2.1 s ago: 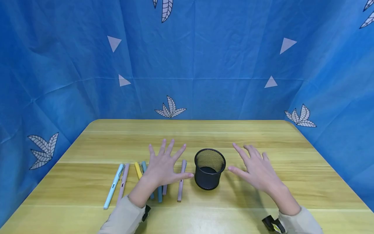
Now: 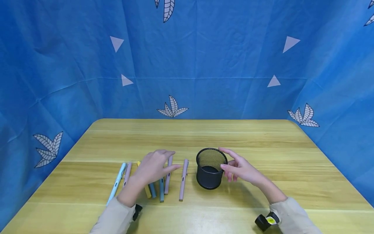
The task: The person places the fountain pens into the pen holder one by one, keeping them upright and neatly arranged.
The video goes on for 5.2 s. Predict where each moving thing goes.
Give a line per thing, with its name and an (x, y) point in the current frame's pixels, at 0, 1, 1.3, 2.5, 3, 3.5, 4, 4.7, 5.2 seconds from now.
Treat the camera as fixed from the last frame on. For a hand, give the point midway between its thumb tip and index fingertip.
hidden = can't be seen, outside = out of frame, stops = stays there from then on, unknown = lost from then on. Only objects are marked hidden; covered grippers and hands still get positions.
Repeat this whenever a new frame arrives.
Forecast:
left hand: (179, 159) (161, 157) (153, 157) (125, 163) (124, 164) (124, 166) (128, 167) stops

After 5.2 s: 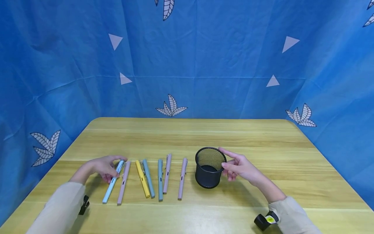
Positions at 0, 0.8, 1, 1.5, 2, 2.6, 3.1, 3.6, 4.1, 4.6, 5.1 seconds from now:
light blue fountain pen: (113, 181) (117, 171) (119, 169) (127, 164) (136, 161) (147, 156) (156, 154) (168, 149) (179, 143) (189, 141) (194, 139)
left hand: (126, 168) (127, 156) (128, 155) (136, 150) (145, 147) (156, 142) (165, 139) (175, 136) (185, 129) (193, 127) (197, 121)

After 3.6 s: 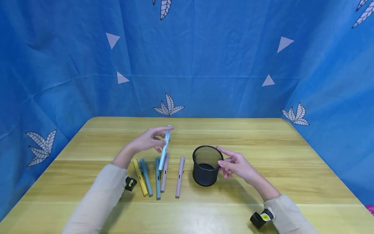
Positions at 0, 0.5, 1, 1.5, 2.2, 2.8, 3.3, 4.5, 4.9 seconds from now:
light blue fountain pen: (165, 148) (176, 142) (186, 140) (191, 138) (201, 136) (206, 145) (209, 149) (211, 162) (210, 161)
left hand: (172, 135) (182, 128) (191, 126) (194, 120) (200, 118) (206, 124) (209, 128) (213, 142) (212, 141)

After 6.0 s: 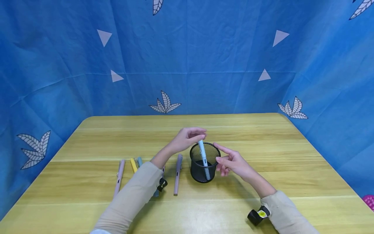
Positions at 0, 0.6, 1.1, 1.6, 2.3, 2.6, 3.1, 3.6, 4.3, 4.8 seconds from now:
left hand: (206, 134) (200, 132) (193, 132) (186, 134) (175, 136) (169, 136) (161, 134) (150, 134) (140, 139) (133, 144)

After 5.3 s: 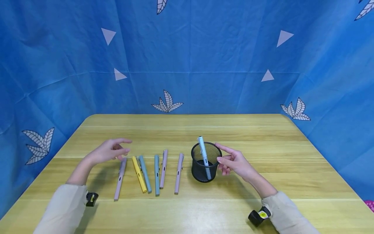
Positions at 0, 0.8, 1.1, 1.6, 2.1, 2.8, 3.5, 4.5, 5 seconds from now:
pale pink fountain pen: (120, 179) (120, 179) (120, 179) (120, 178) (119, 178) (119, 175) (125, 165) (138, 156) (146, 152)
left hand: (133, 145) (127, 161) (127, 164) (128, 164) (129, 164) (130, 161) (132, 151) (146, 142) (154, 138)

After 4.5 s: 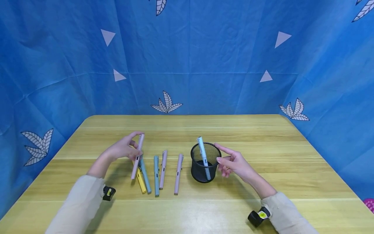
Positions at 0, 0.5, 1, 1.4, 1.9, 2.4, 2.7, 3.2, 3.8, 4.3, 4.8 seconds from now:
pale pink fountain pen: (138, 157) (146, 153) (151, 151) (157, 149) (165, 147) (174, 143) (177, 141) (183, 136) (188, 136) (191, 137) (193, 141)
left hand: (145, 143) (154, 138) (160, 136) (165, 134) (170, 131) (178, 127) (180, 124) (184, 120) (189, 120) (191, 120) (193, 124)

